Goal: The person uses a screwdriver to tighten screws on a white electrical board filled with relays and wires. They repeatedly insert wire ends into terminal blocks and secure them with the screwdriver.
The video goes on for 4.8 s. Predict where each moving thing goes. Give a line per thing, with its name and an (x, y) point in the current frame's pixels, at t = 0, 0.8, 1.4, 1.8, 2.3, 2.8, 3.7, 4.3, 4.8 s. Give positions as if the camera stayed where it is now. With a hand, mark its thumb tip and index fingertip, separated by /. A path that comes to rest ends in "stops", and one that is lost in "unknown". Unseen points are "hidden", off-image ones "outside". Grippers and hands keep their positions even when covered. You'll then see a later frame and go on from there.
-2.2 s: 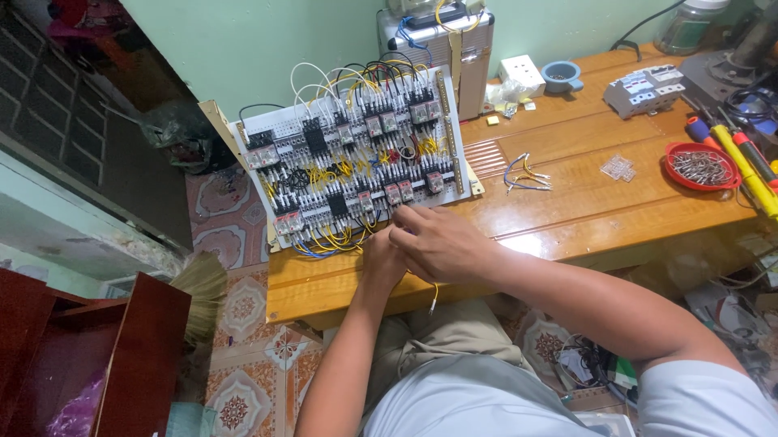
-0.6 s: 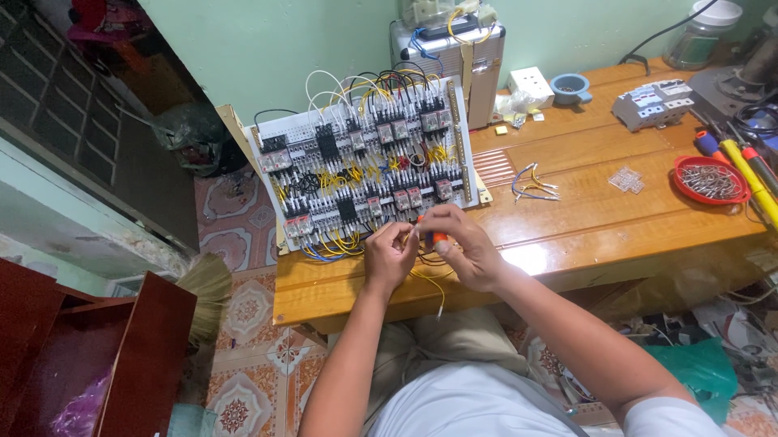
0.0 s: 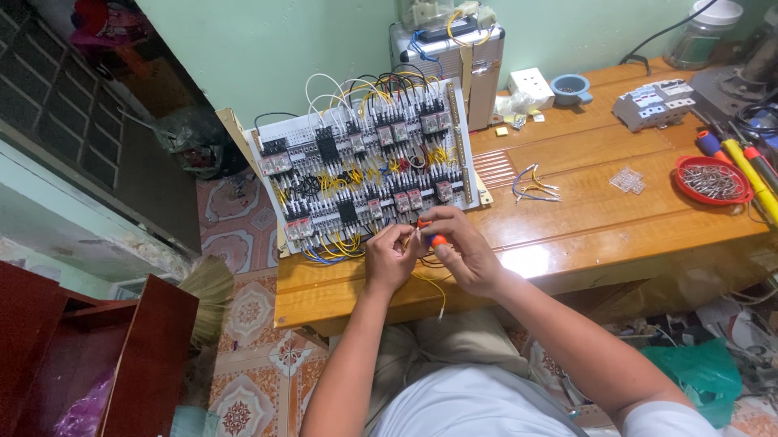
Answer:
orange and blue screwdriver: (430, 233) (426, 237) (633, 202) (641, 202) (639, 203) (511, 225) (440, 228) (436, 227) (431, 228)
short jumper wire with white ends: hidden hidden (482, 226) (541, 174) (551, 178) hidden hidden hidden hidden
left hand: (415, 235)/(417, 236) (417, 234)/(417, 236) (478, 233)/(481, 230) (535, 195)/(534, 194) (525, 193)/(527, 185) (425, 228)/(424, 225) (424, 233)/(417, 230) stops
right hand: (438, 247)/(423, 232) (423, 260)/(419, 239) (616, 217)/(617, 222) (637, 217)/(635, 232) (643, 217)/(641, 224) (502, 246)/(513, 231) (438, 247)/(439, 238) (433, 244)/(430, 236) (436, 249)/(435, 248)

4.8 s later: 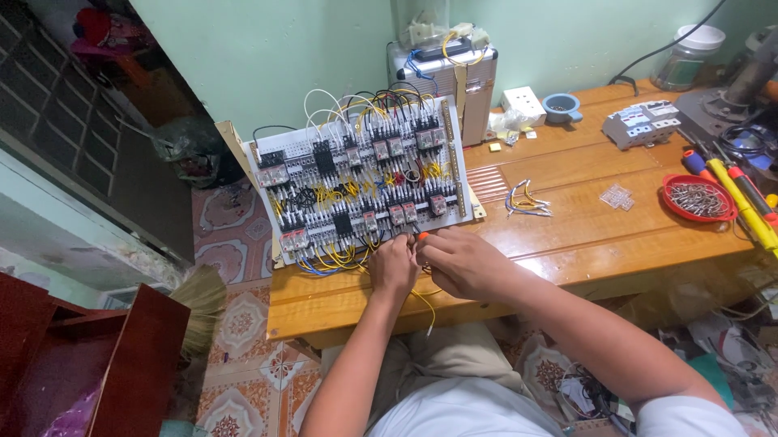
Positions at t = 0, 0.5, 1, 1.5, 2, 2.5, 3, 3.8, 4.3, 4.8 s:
left hand: (415, 248)/(412, 246) (417, 247)/(413, 246) (414, 255)/(410, 249) (411, 253)/(408, 248) (413, 260)/(408, 251) (418, 260)/(410, 262) (420, 253)/(416, 255) (419, 256)/(417, 250) (423, 257)/(416, 259) (426, 257)/(416, 260)
right hand: (429, 264)/(429, 263) (426, 266)/(425, 257) (409, 259)/(406, 248) (410, 255)/(397, 243) (401, 260)/(398, 248) (408, 266)/(399, 253) (417, 272)/(421, 239) (427, 268)/(418, 248) (424, 265)/(422, 244) (426, 260)/(415, 242)

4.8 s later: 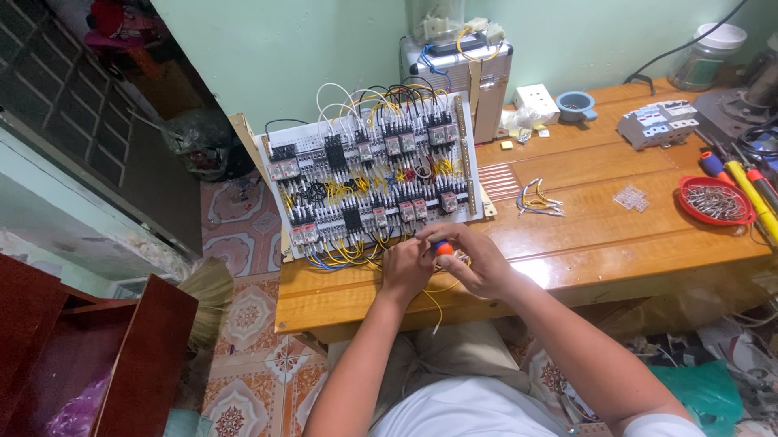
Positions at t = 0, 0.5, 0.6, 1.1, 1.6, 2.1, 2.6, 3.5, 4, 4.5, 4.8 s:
orange and blue screwdriver: (439, 245) (439, 244) (447, 244) (443, 238) (430, 241) (427, 249) (425, 256) (430, 257) (429, 251) stops
left hand: (437, 252)/(426, 255) (430, 248)/(425, 248) (423, 245)/(423, 239) (422, 244)/(415, 247) (420, 248)/(417, 249) (417, 259)/(413, 253) (422, 254)/(414, 252) (424, 258)/(420, 251) (434, 270)/(423, 252) (437, 259)/(427, 252) (436, 265)/(425, 251)
right hand: (439, 254)/(428, 237) (437, 262)/(433, 234) (455, 268)/(446, 241) (454, 255)/(443, 236) (437, 260)/(419, 244) (405, 256)/(405, 248) (410, 262)/(416, 250) (421, 272)/(411, 257) (419, 278)/(417, 251) (430, 264)/(423, 242) (426, 270)/(435, 241)

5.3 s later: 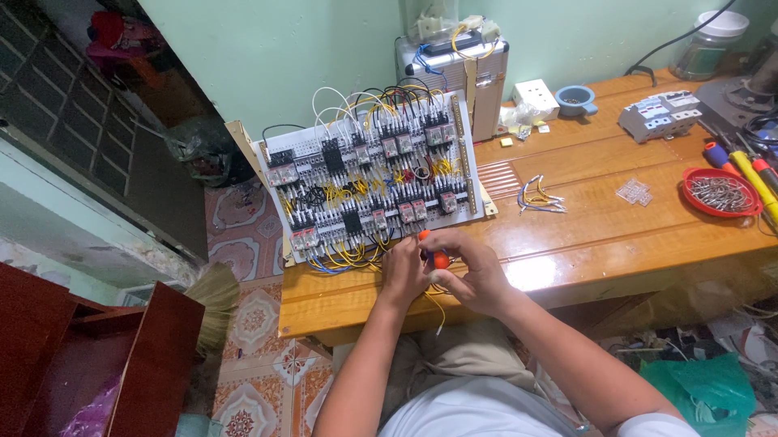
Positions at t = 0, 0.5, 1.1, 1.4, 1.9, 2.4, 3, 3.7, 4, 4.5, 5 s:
orange and blue screwdriver: (430, 248) (432, 250) (431, 250) (420, 255) (431, 248) (424, 251) (572, 238) (644, 240) stops
short black wire with white ends: hidden hidden hidden hidden hidden hidden (440, 243) (552, 181) (568, 149) (558, 175) (554, 185)
left hand: (433, 262)/(425, 253) (428, 264)/(422, 252) (433, 267)/(426, 251) (441, 265)/(430, 253) (431, 261)/(426, 252) (431, 261)/(423, 252) (439, 249)/(442, 244) (550, 179)/(552, 179) (566, 149)/(568, 148) (559, 172)/(554, 166) (487, 205)/(492, 205)
right hand: (427, 273)/(430, 246) (426, 272)/(424, 245) (423, 275)/(431, 249) (412, 281)/(411, 257) (420, 263)/(425, 245) (417, 263)/(422, 249) (604, 216)/(586, 221) (675, 194)/(659, 198) (673, 194)/(656, 199) (668, 195)/(651, 198) (665, 197)/(651, 199)

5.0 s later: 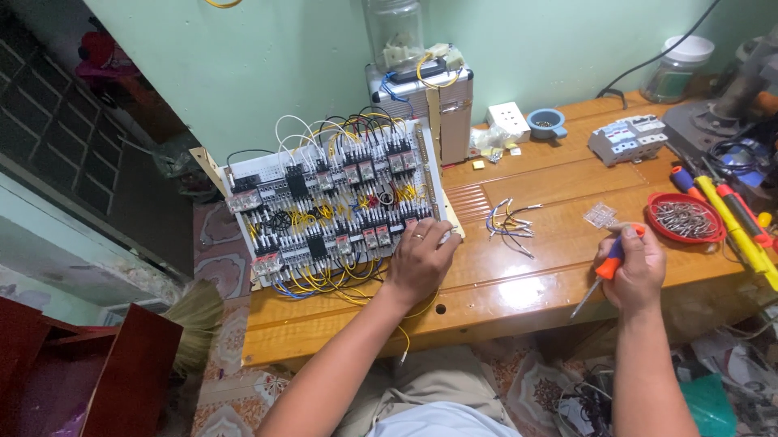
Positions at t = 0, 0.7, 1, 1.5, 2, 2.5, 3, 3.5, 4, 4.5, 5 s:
orange and blue screwdriver: (607, 268) (607, 271) (608, 271) (582, 251) (401, 268) (400, 266) hidden hidden hidden (391, 290) (394, 270)
left hand: (450, 237)/(454, 237) (418, 222)/(430, 218) (419, 213)/(429, 210) (376, 251)/(379, 257) (385, 260)/(380, 256) (382, 257)/(379, 257) (382, 260)/(380, 261) (379, 269)/(381, 258) (380, 270)/(382, 262) (390, 278)/(381, 264) (386, 261)/(377, 274)
right hand: (628, 229)/(615, 230) (627, 230)/(614, 231) (628, 231)/(616, 233) (631, 256)/(620, 244) (397, 279)/(401, 269) (394, 277)/(399, 266) (378, 286)/(379, 278) (378, 288)/(377, 282) (378, 290)/(373, 282) (371, 298)/(367, 293) (384, 293)/(384, 264)

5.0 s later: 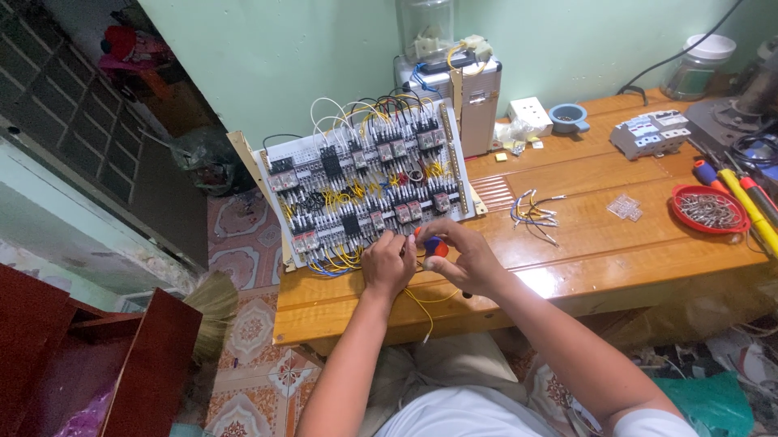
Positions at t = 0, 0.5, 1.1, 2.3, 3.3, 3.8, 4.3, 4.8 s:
right hand: (420, 264)/(420, 237) (422, 264)/(412, 242) (428, 257)/(414, 242) (418, 264)/(425, 240) (432, 269)/(421, 254) (428, 262)/(418, 250) (411, 260)/(411, 255) (395, 259)/(390, 251)

